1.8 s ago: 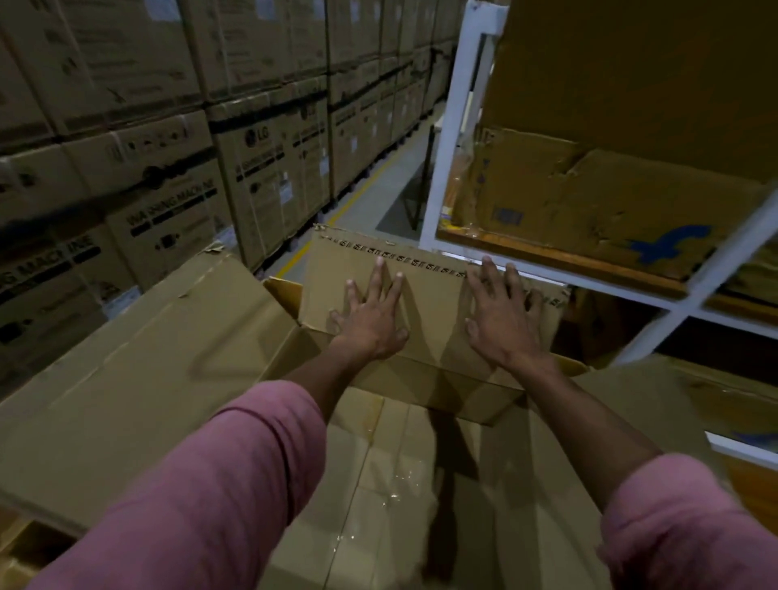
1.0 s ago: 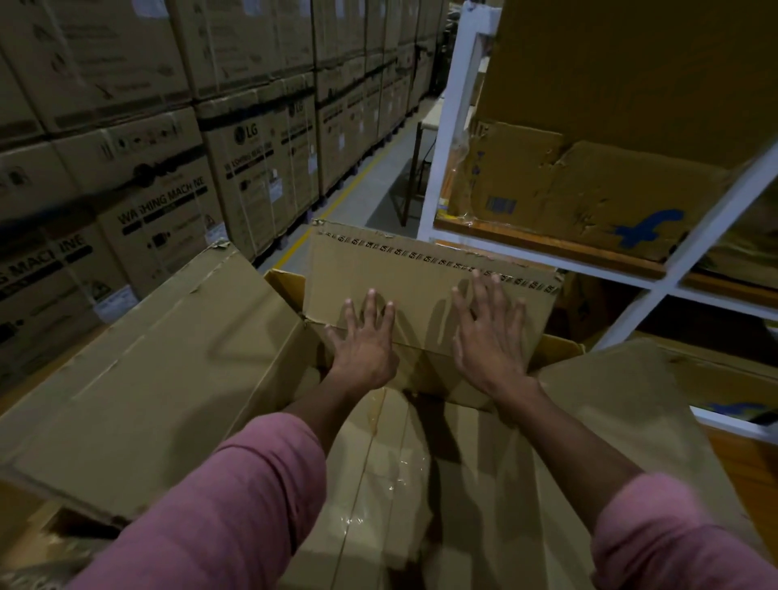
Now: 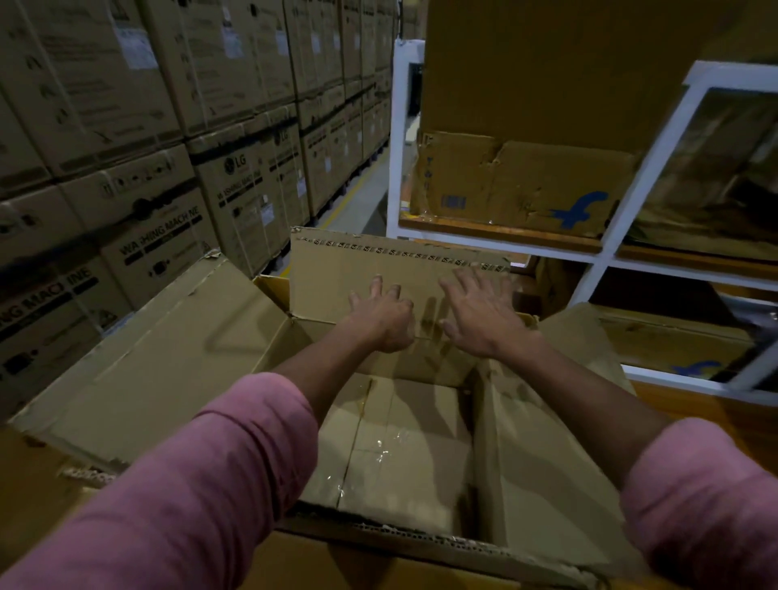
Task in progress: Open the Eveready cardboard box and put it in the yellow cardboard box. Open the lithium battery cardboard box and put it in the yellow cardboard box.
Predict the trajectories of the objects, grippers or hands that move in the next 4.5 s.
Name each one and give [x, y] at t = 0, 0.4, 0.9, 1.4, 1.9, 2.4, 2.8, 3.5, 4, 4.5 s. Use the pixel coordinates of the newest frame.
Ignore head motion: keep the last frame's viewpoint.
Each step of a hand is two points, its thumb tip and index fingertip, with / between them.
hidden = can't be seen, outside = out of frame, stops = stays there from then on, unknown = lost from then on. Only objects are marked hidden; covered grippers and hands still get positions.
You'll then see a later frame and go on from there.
left hand: [409, 327]/[405, 301] [509, 341]/[496, 296] [653, 357]/[647, 298] outside outside outside outside outside outside outside
right hand: [438, 318]/[440, 271] [512, 331]/[519, 278] [661, 343]/[687, 291] outside outside outside outside outside outside outside

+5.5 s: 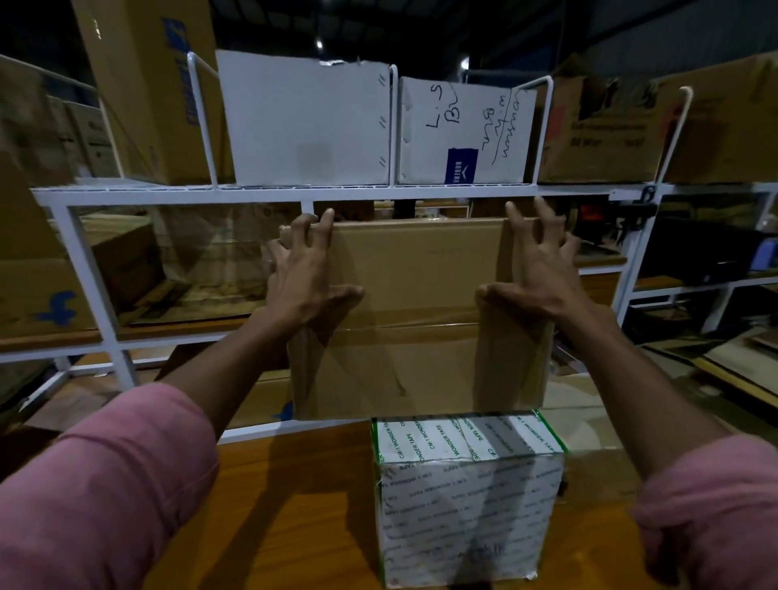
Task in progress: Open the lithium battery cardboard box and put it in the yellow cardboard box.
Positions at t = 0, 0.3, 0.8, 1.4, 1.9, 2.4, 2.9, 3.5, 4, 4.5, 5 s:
brown lithium battery cardboard box: [419, 319] [424, 314] [410, 317] [421, 413] [397, 424] [411, 398] [414, 394] [399, 383] [410, 410] [426, 411] [397, 403]
left hand: [364, 289]/[331, 212] [339, 301]/[318, 238] [323, 352]/[296, 318] [326, 440]/[271, 361] [319, 397]/[297, 388] [329, 363]/[306, 356] [341, 337]/[324, 327] [314, 260]/[288, 255] [342, 327]/[329, 341] [359, 355]/[325, 336] [320, 349]/[289, 326]
right hand: [478, 287]/[509, 204] [494, 280]/[529, 237] [511, 330]/[552, 312] [552, 434]/[583, 439] [526, 400]/[556, 389] [450, 366]/[457, 354] [443, 357]/[449, 363] [439, 358]/[440, 358] [448, 323]/[453, 337] [474, 346]/[493, 335] [457, 333]/[475, 319]

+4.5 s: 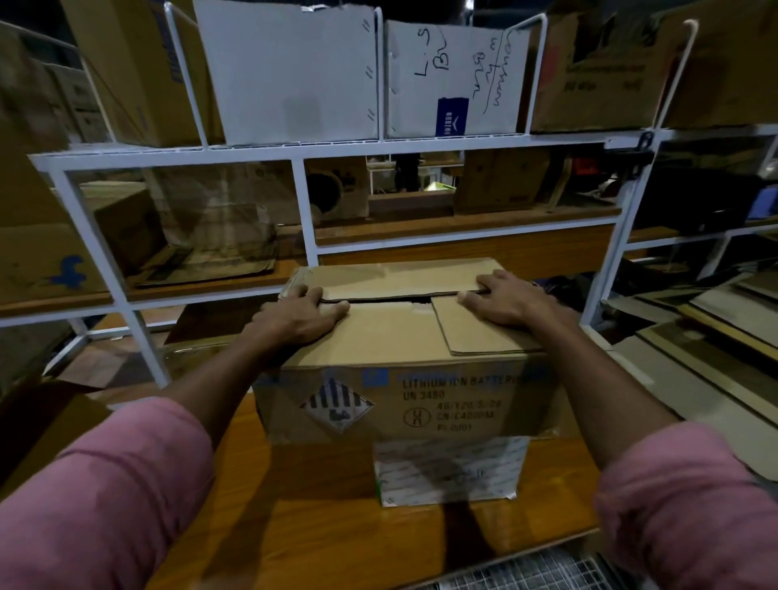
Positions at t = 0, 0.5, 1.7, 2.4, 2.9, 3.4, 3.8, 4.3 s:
brown lithium battery cardboard box: [411, 350] [384, 340] outside outside outside outside outside outside
left hand: [349, 303]/[319, 289] [312, 297]/[284, 279] outside outside outside outside outside outside
right hand: [457, 292]/[478, 283] [439, 279]/[458, 267] outside outside outside outside outside outside

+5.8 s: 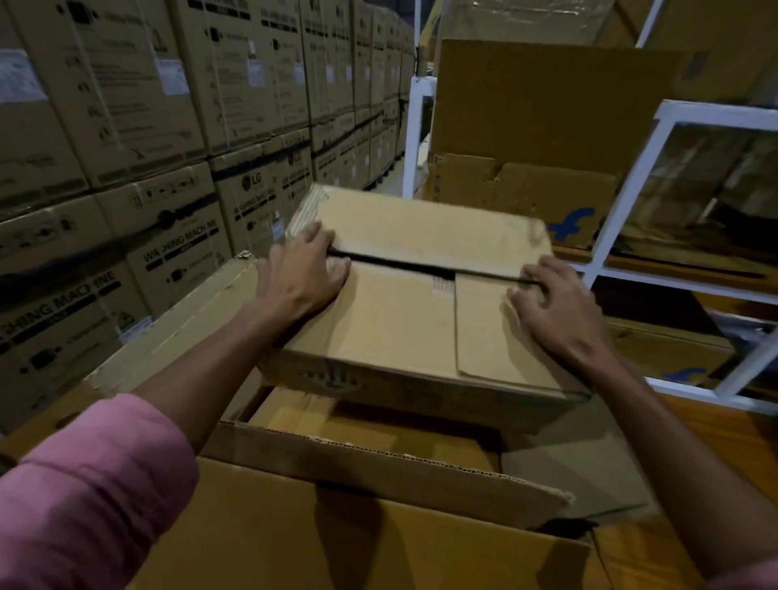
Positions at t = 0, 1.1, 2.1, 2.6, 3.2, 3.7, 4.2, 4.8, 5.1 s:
open Eveready cardboard box: [377, 426] [377, 426] [377, 426] [377, 426] [377, 426] [377, 426] [389, 389] [406, 405] [412, 401]
brown lithium battery cardboard box: [423, 304] outside outside [770, 509] [740, 486] stops
left hand: [350, 259]/[333, 238] [761, 270]/[718, 242] [741, 396]/[690, 355] [683, 449]/[647, 411] [696, 335]/[683, 282] [441, 377]/[433, 366] [409, 369]/[405, 364] [429, 469]/[414, 441] [434, 475]/[414, 439]
right hand: [514, 289]/[525, 270] outside outside outside [703, 315]/[694, 285] [456, 376]/[456, 379] [455, 370]/[463, 396] [462, 485]/[444, 467] [475, 483]/[457, 469]

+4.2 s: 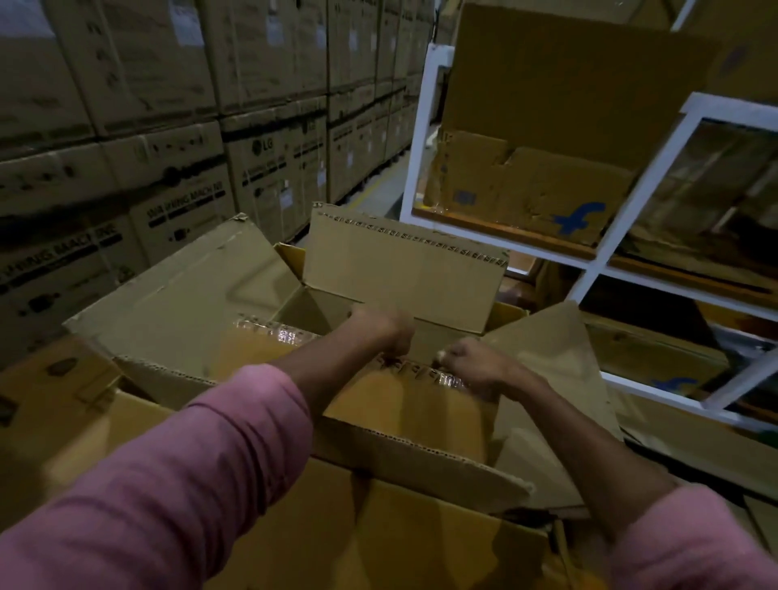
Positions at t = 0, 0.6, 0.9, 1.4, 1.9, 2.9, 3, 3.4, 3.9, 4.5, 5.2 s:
open Eveready cardboard box: [371, 365] [384, 381] [388, 376] [385, 381] [380, 362] [369, 378] [370, 379] [372, 376] [373, 361] [370, 361] [366, 373]
left hand: [393, 347]/[390, 342] [399, 446]/[388, 418] [402, 452]/[388, 416] [410, 453]/[388, 420] [424, 411]/[403, 388] [409, 472]/[390, 436] [409, 473]/[389, 437] [417, 459]/[396, 431] [423, 402]/[404, 388] [440, 399]/[424, 379] [410, 437]/[388, 426]
right hand: [438, 353]/[443, 379] [429, 464]/[414, 446] [442, 464]/[426, 449] [433, 466]/[416, 447] [433, 449]/[425, 431] [426, 471]/[417, 467] [425, 474]/[416, 471] [425, 471]/[417, 467] [437, 455]/[430, 445] [437, 451]/[423, 434] [408, 465]/[397, 448]

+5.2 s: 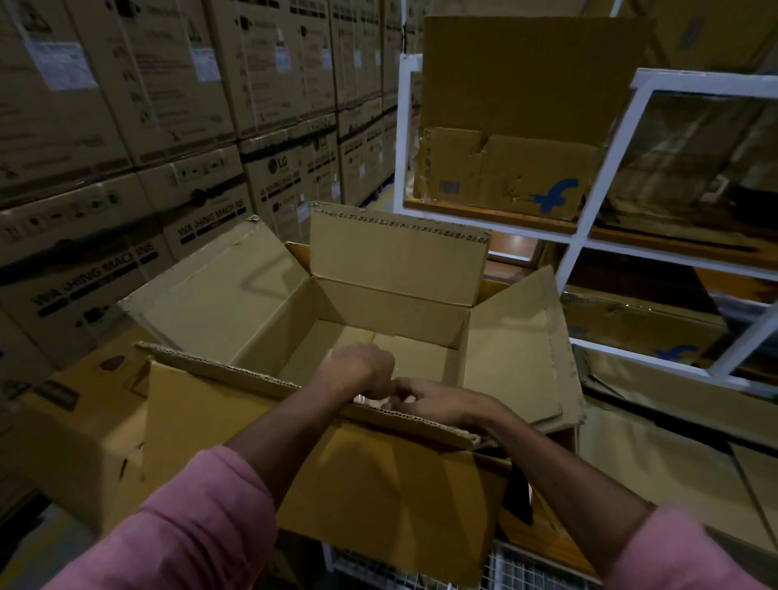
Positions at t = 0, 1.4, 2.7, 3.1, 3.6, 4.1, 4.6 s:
open Eveready cardboard box: [365, 347] [366, 348] [381, 339] stops
brown lithium battery cardboard box: [687, 444] [687, 444] [687, 444] [747, 465] [729, 465] outside outside
left hand: [391, 384]/[373, 377] [395, 404]/[377, 399] [605, 328]/[602, 299] [674, 413]/[637, 376] [650, 428]/[590, 382] [707, 316]/[652, 288] [703, 153]/[643, 148]
right hand: [389, 406]/[383, 397] [409, 410]/[400, 398] [608, 310]/[599, 305] [724, 417]/[725, 414] [777, 465]/outside outside outside

